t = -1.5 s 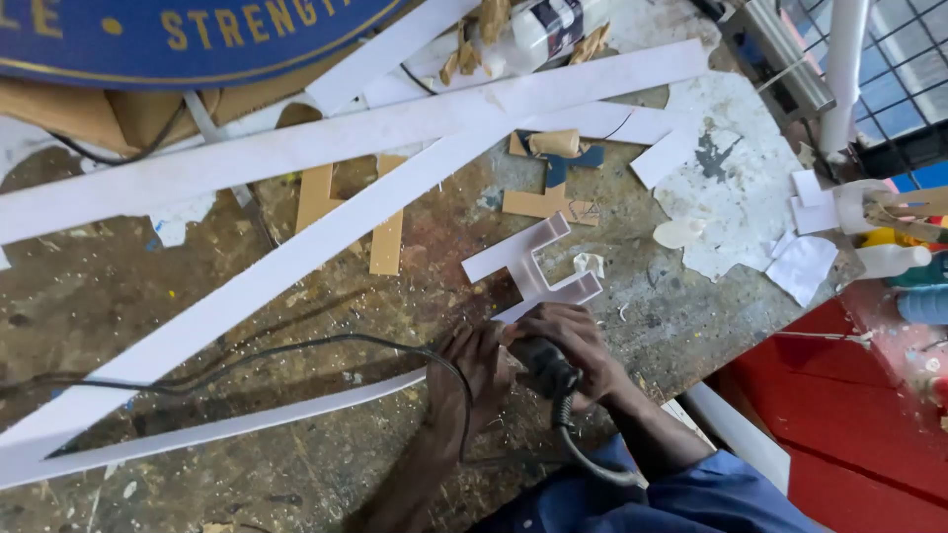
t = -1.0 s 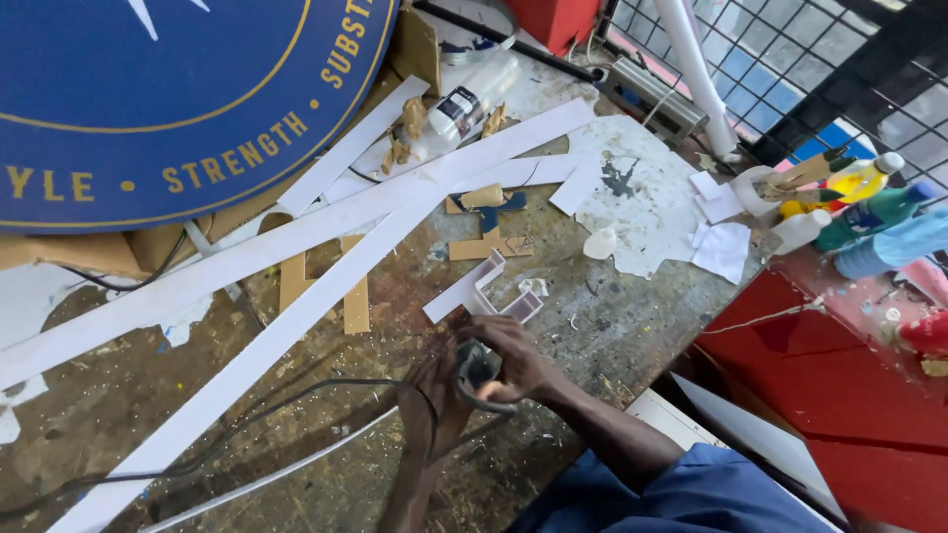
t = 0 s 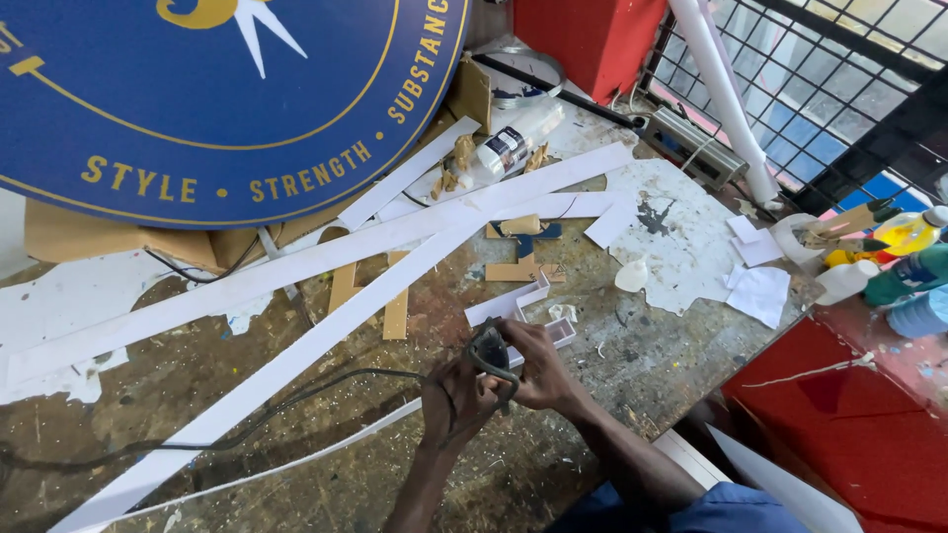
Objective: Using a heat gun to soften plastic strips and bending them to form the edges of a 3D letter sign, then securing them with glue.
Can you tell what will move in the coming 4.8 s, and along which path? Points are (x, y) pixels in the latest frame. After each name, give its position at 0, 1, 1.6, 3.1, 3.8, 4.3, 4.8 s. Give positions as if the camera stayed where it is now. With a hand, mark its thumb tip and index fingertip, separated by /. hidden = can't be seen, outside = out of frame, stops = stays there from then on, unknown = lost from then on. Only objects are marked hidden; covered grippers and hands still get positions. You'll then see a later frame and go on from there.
black corded flat iron (heating tool): (490, 349) (504, 360) stops
white 3D letter H: (521, 317) (506, 311) (502, 309) stops
long curved white plastic strip: (267, 472) (232, 480) (230, 480) (233, 481) (235, 483) (238, 480) (242, 478)
right hand: (489, 382)/(477, 353) (489, 389)/(478, 351) (488, 398)/(477, 352) (491, 400)/(474, 353) (495, 404)/(469, 357) (498, 402)/(469, 355) (502, 399)/(473, 356)

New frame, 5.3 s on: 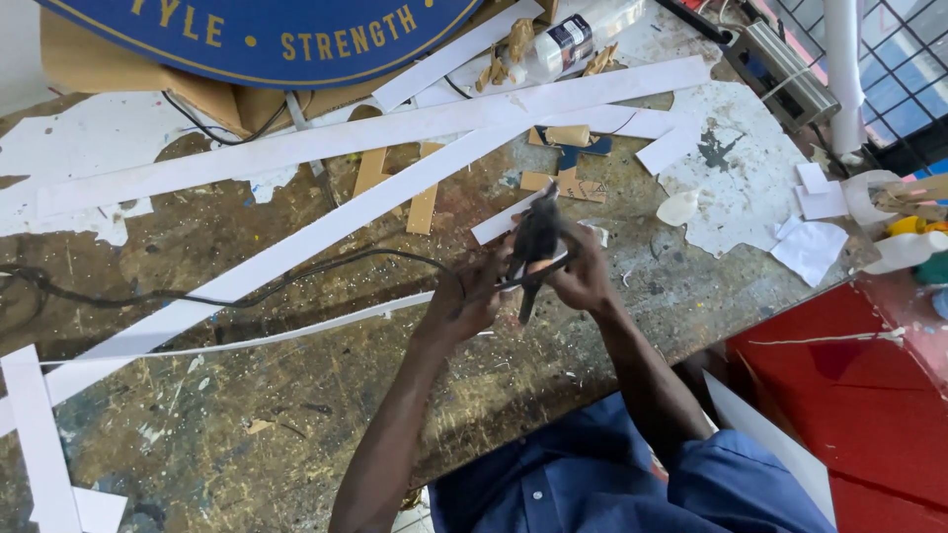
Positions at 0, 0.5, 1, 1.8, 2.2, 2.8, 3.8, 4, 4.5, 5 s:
black corded flat iron (heating tool): (536, 244) (583, 136) (579, 150) stops
white 3D letter H: (521, 225) (523, 251) (531, 238) (505, 234) (491, 230) stops
long curved white plastic strip: (252, 342) (252, 352) (262, 313) (275, 294) (269, 295) (270, 288) (280, 284) (280, 284) (282, 283) (272, 286)
left hand: (504, 292)/(507, 259) (472, 316)/(500, 301) (484, 299)/(512, 292) (500, 290)/(514, 279) (503, 281)/(514, 273) (493, 282)/(499, 278) (490, 286)/(503, 277) (490, 286)/(502, 280) (496, 286)/(502, 280) (497, 288)/(495, 289)
right hand: (512, 265)/(519, 225) (563, 127)/(586, 120) (545, 280)/(534, 266) (522, 283)/(519, 259) (516, 282)/(511, 256) (519, 276)/(505, 254) (521, 279)/(522, 264) (520, 277)/(520, 263) (525, 277)/(516, 267) (522, 271)/(511, 267)

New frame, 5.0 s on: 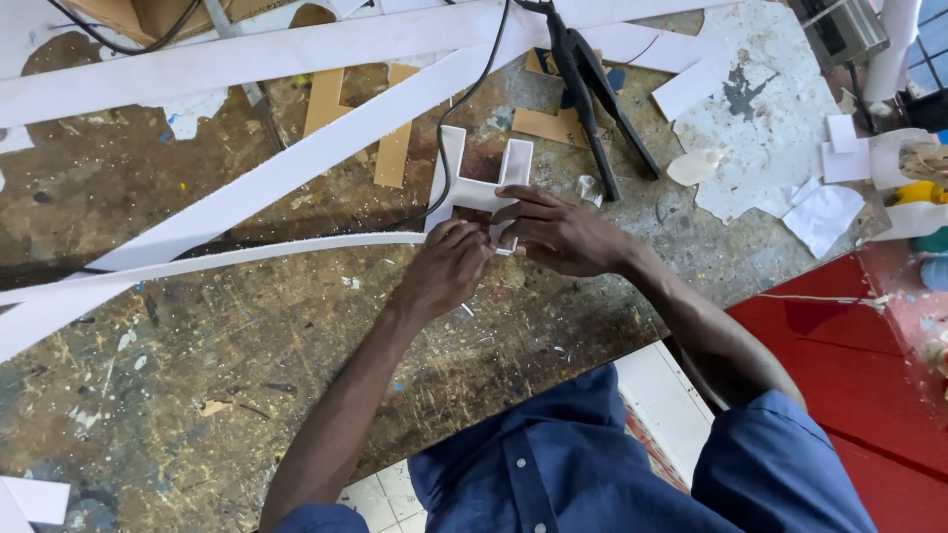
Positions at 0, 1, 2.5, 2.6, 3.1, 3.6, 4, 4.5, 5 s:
long curved white plastic strip: (207, 261) (207, 257) (218, 256) (214, 255) (225, 238) (292, 225) (308, 210) stops
small translucent glue bottle: (695, 166) (695, 166) (695, 166) (699, 156) (537, 152) (511, 194) (514, 195) (514, 193) (512, 186)
right hand: (516, 246)/(503, 242) (515, 244)/(508, 245) (688, 170)/(742, 149) (694, 164)/(732, 143) (532, 179)/(534, 144) (503, 205)/(496, 184) stops

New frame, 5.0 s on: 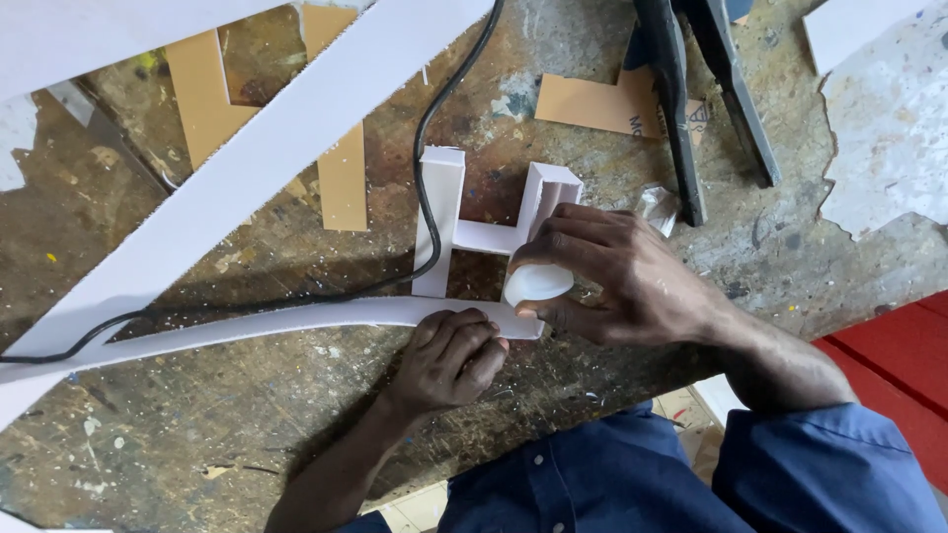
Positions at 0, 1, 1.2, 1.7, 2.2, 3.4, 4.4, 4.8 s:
black corded flat iron (heating tool): (693, 59) (693, 59) (693, 59) (693, 59) (693, 59) outside (762, 369) (743, 444)
white 3D letter H: (486, 237) (486, 234) (484, 229) (485, 247) (490, 264) (516, 256) (520, 227) (519, 225)
long curved white plastic strip: (237, 327) (227, 329) (195, 338) (100, 423) (73, 453) (154, 458) (203, 395) (224, 387)
small translucent glue bottle: (538, 284) (552, 274) (690, 189) (942, 121) (920, 120) stops
left hand: (507, 342)/(505, 345) (505, 332)/(500, 336) (482, 315)/(493, 326) (482, 309)/(496, 329) (495, 317)/(505, 332) (539, 310)/(558, 307) (552, 303)/(546, 306) (538, 317)/(552, 304)
right hand: (522, 305)/(515, 269) (547, 302)/(527, 249) (694, 219)/(714, 158) (887, 109)/outside (746, 128)/(818, 84) (717, 524)/outside (667, 404)/(679, 290) (707, 494)/(695, 362)

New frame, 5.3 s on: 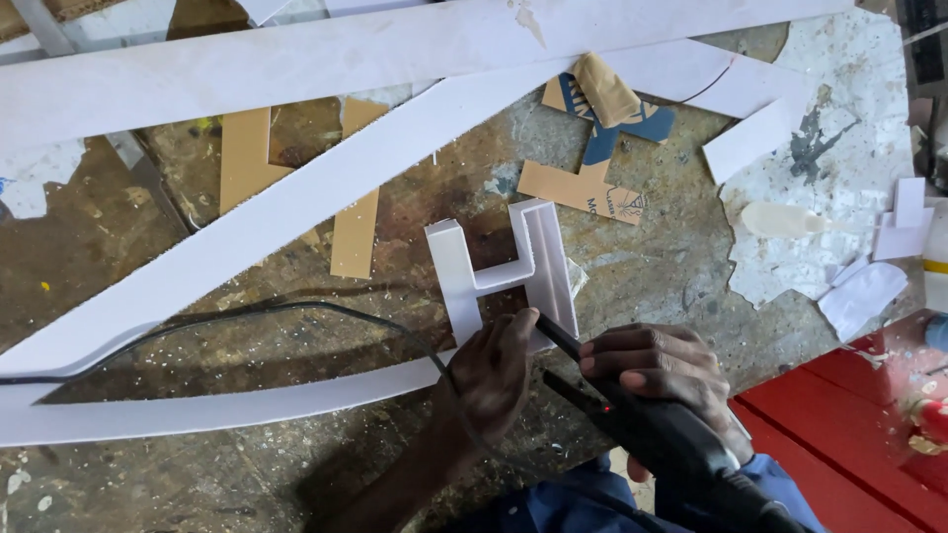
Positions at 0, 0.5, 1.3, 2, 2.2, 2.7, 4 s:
black corded flat iron (heating tool): (659, 426) (641, 436) (632, 437) (627, 436) (633, 437) (608, 425) (607, 405)
white 3D letter H: (502, 277) (500, 279) (499, 280) (502, 284) (502, 282) (501, 314) (495, 280)
long curved white plastic strip: (237, 410) (219, 417) (212, 418) (197, 426) (186, 430) (126, 503) (141, 424)
left hand: (521, 338)/(534, 313) (530, 339)/(529, 306) (533, 352)/(533, 308) (532, 338)/(543, 299) (519, 340)/(540, 289) (546, 365)/(550, 320) (541, 337)/(548, 284)
right hand: (639, 486)/(626, 376) (620, 492)/(609, 385) (603, 488)/(599, 381) (596, 483)/(593, 382) (583, 468)/(588, 373) (583, 463)/(590, 415) (591, 458)/(580, 387)

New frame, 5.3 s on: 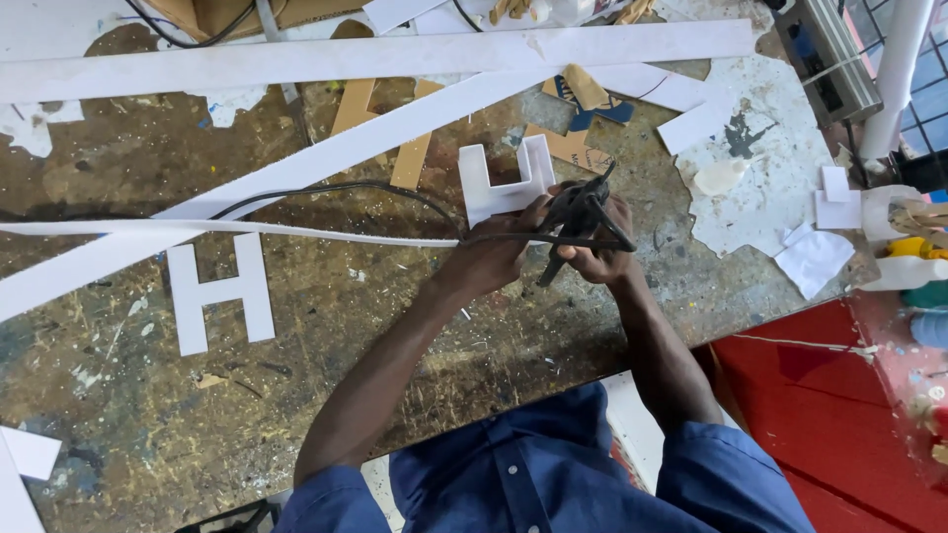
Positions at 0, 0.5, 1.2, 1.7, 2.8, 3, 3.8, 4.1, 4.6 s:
black corded flat iron (heating tool): (578, 219) (577, 219) (575, 214) (578, 217) (586, 218) (587, 217) (537, 188) outside (613, 97)
left hand: (518, 239)/(549, 193) (537, 239)/(551, 189) (538, 238)/(552, 190) (537, 242)/(554, 210) (547, 256)/(566, 180) (546, 259)/(557, 204) (534, 251)/(555, 198) (530, 250)/(557, 190) (529, 244)/(565, 197)
right hand: (560, 249)/(557, 217) (553, 251)/(558, 226) (560, 240)/(559, 221) (555, 245)/(557, 216) (567, 243)/(563, 222) (569, 241)/(565, 218) (515, 198)/(520, 143) outside (580, 150)/(584, 121)

